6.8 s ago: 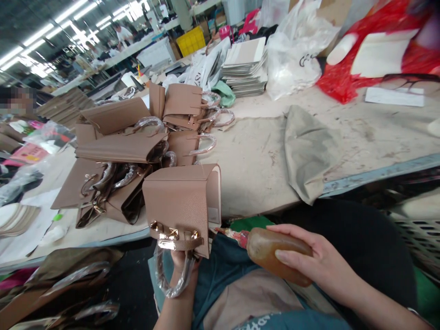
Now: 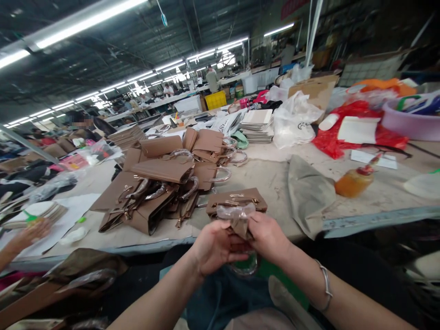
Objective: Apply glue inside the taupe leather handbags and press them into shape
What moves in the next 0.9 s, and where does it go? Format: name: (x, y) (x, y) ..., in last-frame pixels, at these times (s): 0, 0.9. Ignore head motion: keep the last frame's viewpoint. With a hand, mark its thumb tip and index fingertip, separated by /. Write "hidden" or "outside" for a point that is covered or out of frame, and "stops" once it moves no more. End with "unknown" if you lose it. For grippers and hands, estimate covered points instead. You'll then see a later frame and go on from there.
left hand: (233, 227)/(247, 237) (239, 206)/(242, 200)
right hand: (249, 227)/(240, 225) (247, 214)/(239, 201)

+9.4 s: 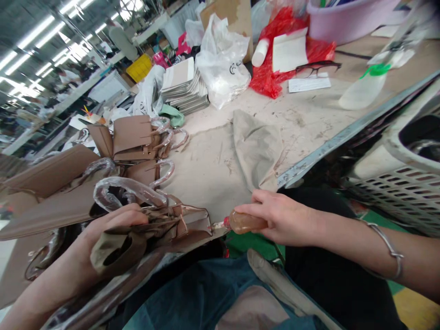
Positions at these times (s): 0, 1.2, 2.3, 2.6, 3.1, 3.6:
amber glue bottle with red nozzle: (246, 221) (237, 214) (239, 212) (240, 219) (238, 215) (241, 223)
right hand: (258, 226)/(235, 214) (244, 221)/(231, 206) (248, 221)/(233, 202) (249, 226)/(233, 209) (245, 224)/(233, 210) (250, 230)/(235, 213)

